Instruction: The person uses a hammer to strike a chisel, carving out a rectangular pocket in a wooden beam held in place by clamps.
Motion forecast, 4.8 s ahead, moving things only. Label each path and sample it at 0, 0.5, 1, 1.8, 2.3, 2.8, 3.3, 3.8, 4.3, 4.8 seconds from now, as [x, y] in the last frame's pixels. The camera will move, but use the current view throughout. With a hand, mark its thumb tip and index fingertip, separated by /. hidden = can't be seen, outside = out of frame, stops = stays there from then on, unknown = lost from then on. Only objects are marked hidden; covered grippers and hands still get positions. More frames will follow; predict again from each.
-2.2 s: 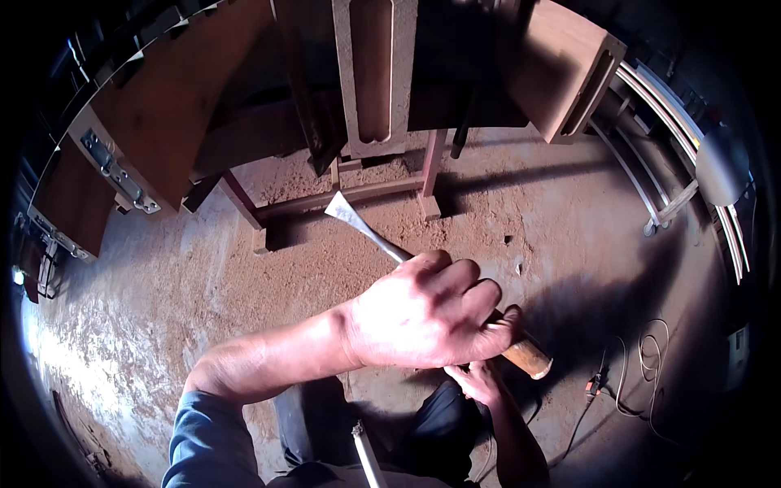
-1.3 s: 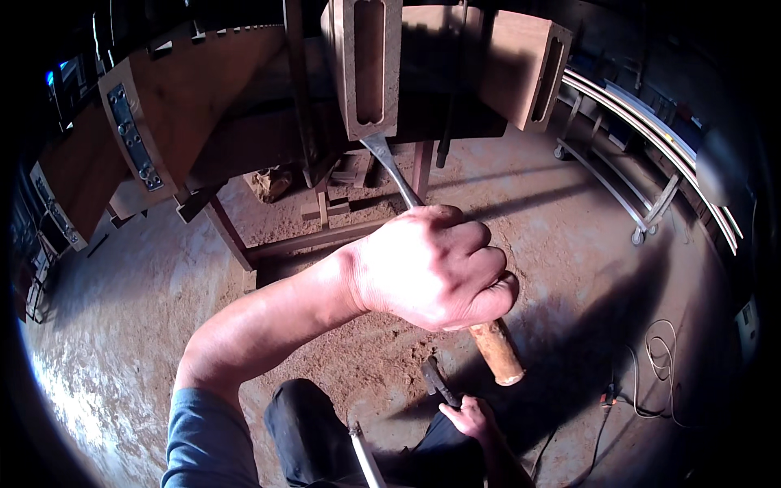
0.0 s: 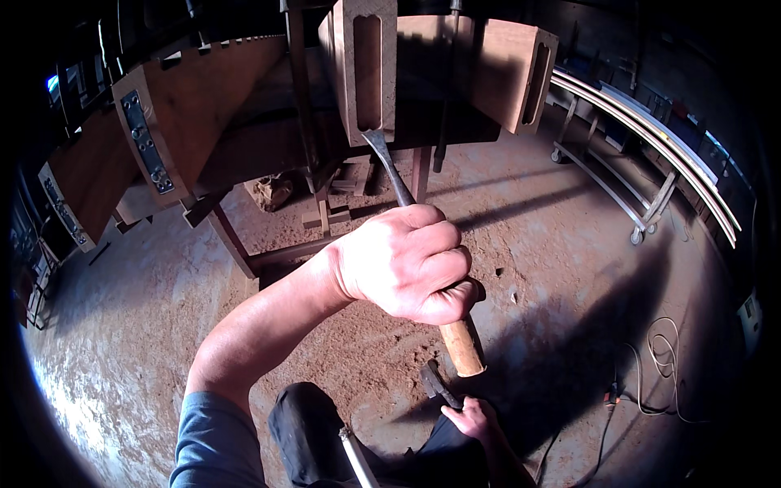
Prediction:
wood-handled chisel: [425, 250] [416, 253] [394, 255] [392, 253] [393, 255] [394, 259] [403, 259] [417, 257] [430, 247] [447, 240]
claw hammer: [442, 387] [441, 388] [443, 388] [442, 385] [443, 386] [479, 369] [483, 386] [493, 423] [488, 364] [537, 431]
left hand: [455, 281]/[455, 284] [439, 287]/[445, 289] [422, 297]/[414, 297] [430, 299]/[423, 299] [433, 297]/[424, 299] [437, 295]/[427, 293] [440, 278]/[431, 277] [448, 276]/[440, 274] [446, 271]/[446, 259] [467, 250]/[449, 243]
right hand: [447, 413]/[449, 411] [445, 414]/[447, 411] [440, 411]/[461, 413] [439, 411]/[460, 411] [439, 409]/[459, 408] [477, 396]/[478, 395] [448, 405]/[462, 391] [430, 415]/[445, 395] [437, 385]/[463, 368] [457, 403]/[485, 381]

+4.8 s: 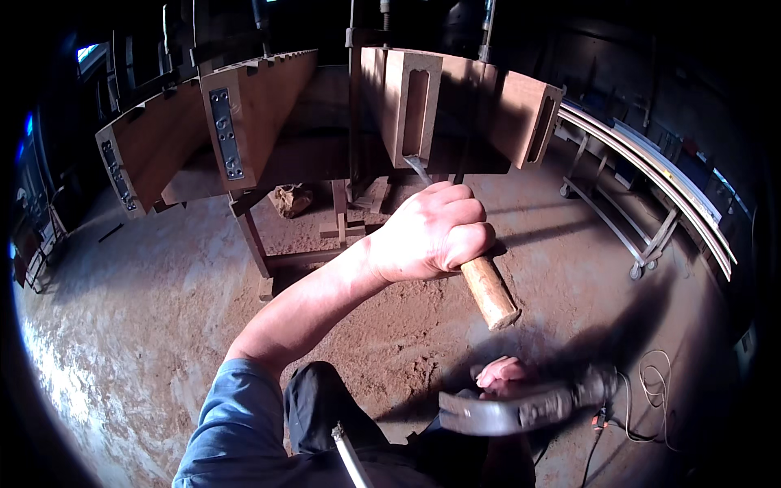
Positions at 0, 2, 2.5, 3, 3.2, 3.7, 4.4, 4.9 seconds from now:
wood-handled chisel: [461, 242] [421, 82] [417, 97] [384, 99] [438, 97] [353, 160] [347, 209] [353, 212]
claw hammer: [525, 409] hidden hidden [655, 170] [653, 192] [548, 292] [499, 342] [494, 348]
left hand: [475, 251]/[462, 243] [461, 56]/[436, 55] [458, 40]/[433, 46] [466, 49]/[439, 50] [453, 67]/[430, 72] [401, 164]/[394, 126] [366, 212]/[354, 182] [371, 213]/[363, 186]

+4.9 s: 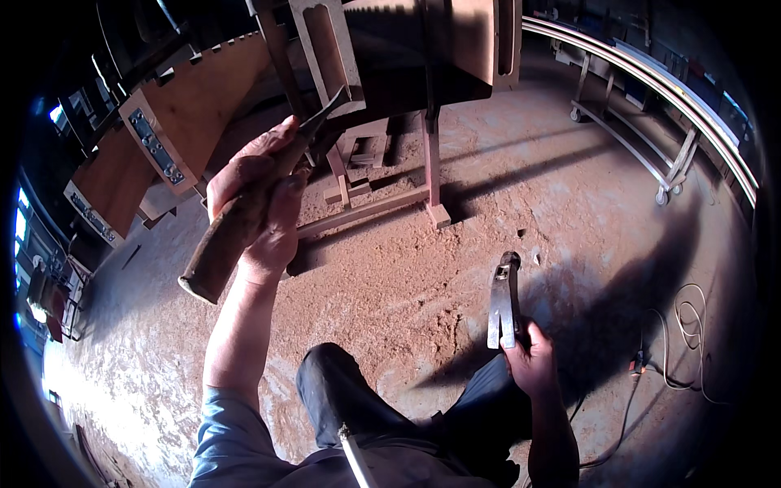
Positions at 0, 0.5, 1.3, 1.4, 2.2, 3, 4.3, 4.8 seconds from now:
wood-handled chisel: [262, 187] [265, 187] [283, 197] [287, 196] [346, 207] [322, 197] [442, 159] [437, 155]
claw hammer: [506, 304] [502, 308] [487, 305] [482, 301] [397, 329] [454, 329] [560, 349] [557, 345]
left hand: [290, 181]/[262, 156] [295, 180]/[276, 161] [320, 185]/[304, 165] [325, 183]/[311, 164] [370, 171]/[358, 165] [357, 161]/[340, 146] [482, 170]/[486, 157] [475, 165]/[479, 151]
right hand: [502, 338]/[506, 324] [500, 342]/[502, 328] [488, 339]/[492, 324] [482, 340]/[492, 322] [400, 370]/[420, 319] [431, 356]/[459, 321] [532, 374]/[540, 355] [529, 374]/[536, 351]

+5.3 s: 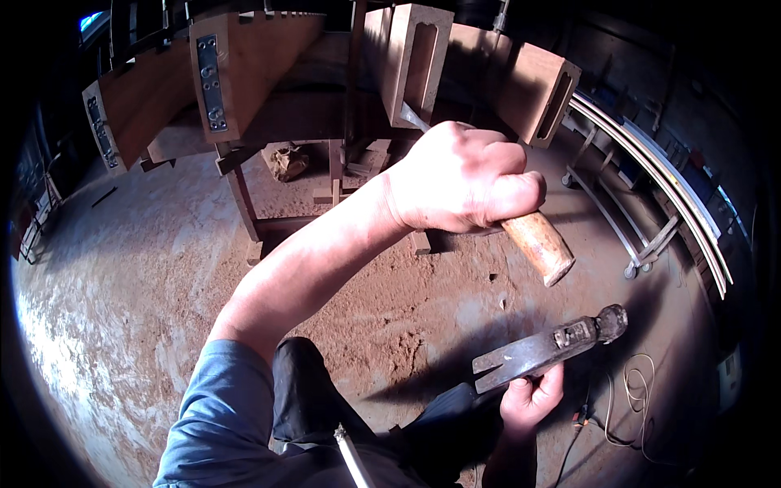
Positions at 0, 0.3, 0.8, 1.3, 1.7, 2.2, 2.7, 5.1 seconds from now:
wood-handled chisel: [489, 192] [483, 194] [469, 204] [469, 200] [425, 52] [432, 59] [446, 44] [416, 60]
claw hammer: [547, 350] [556, 352] [529, 345] [525, 340] [528, 334] [588, 257] [696, 183] hidden
left hand: [516, 203]/[520, 188] [512, 205]/[510, 195] [494, 217]/[498, 202] [495, 218]/[491, 199] outside outside outside outside
right hand: [514, 370]/[531, 350] [517, 359]/[534, 341] [481, 368]/[516, 323] [485, 365]/[519, 325] [499, 356]/[512, 344] [558, 282]/[569, 270] outside/[635, 42] unknown

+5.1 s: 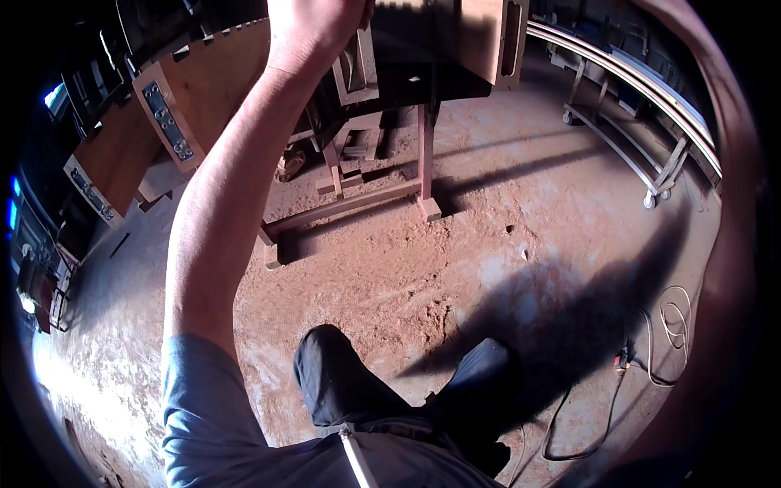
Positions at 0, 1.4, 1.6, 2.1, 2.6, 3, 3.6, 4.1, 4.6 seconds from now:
wood-handled chisel: [348, 37] [401, 195] [398, 194] [393, 195] [392, 196] [386, 198] [394, 199] [396, 199] [342, 171]
claw hammer: hidden [506, 319] [502, 318] [494, 318] [487, 320] [482, 322] [473, 329] [466, 344] [479, 327]
left hand: outside [422, 250]/[429, 245] [417, 251]/[425, 244] [412, 253]/[420, 245] [408, 252]/[417, 244] [399, 253]/[409, 245] [409, 250]/[419, 239] [409, 249]/[420, 229] [390, 175]/[383, 145]

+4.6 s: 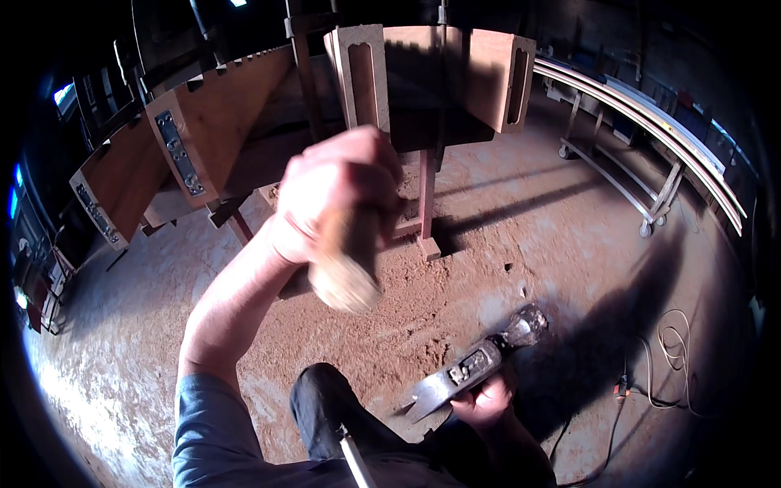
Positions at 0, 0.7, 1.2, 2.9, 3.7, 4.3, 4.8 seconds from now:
wood-handled chisel: [349, 226] [361, 55] [356, 43] [394, 166] [396, 161] [388, 164] [404, 157]
claw hammer: [477, 365] [546, 277] [669, 84] [483, 343] [484, 339] [575, 287] [538, 319]
left hand: [394, 229]/[389, 201] [413, 11]/[387, 16] [388, 20]/[369, 17] [429, 202]/[450, 189] [434, 192]/[443, 177] [424, 201]/[437, 179] [447, 170]/[449, 160]
right hand: [435, 386]/[460, 359] [518, 311]/[533, 294] outside/[523, 5] [485, 370]/[486, 358] [485, 365]/[487, 356] [538, 332]/[549, 297] [501, 352]/[516, 324]

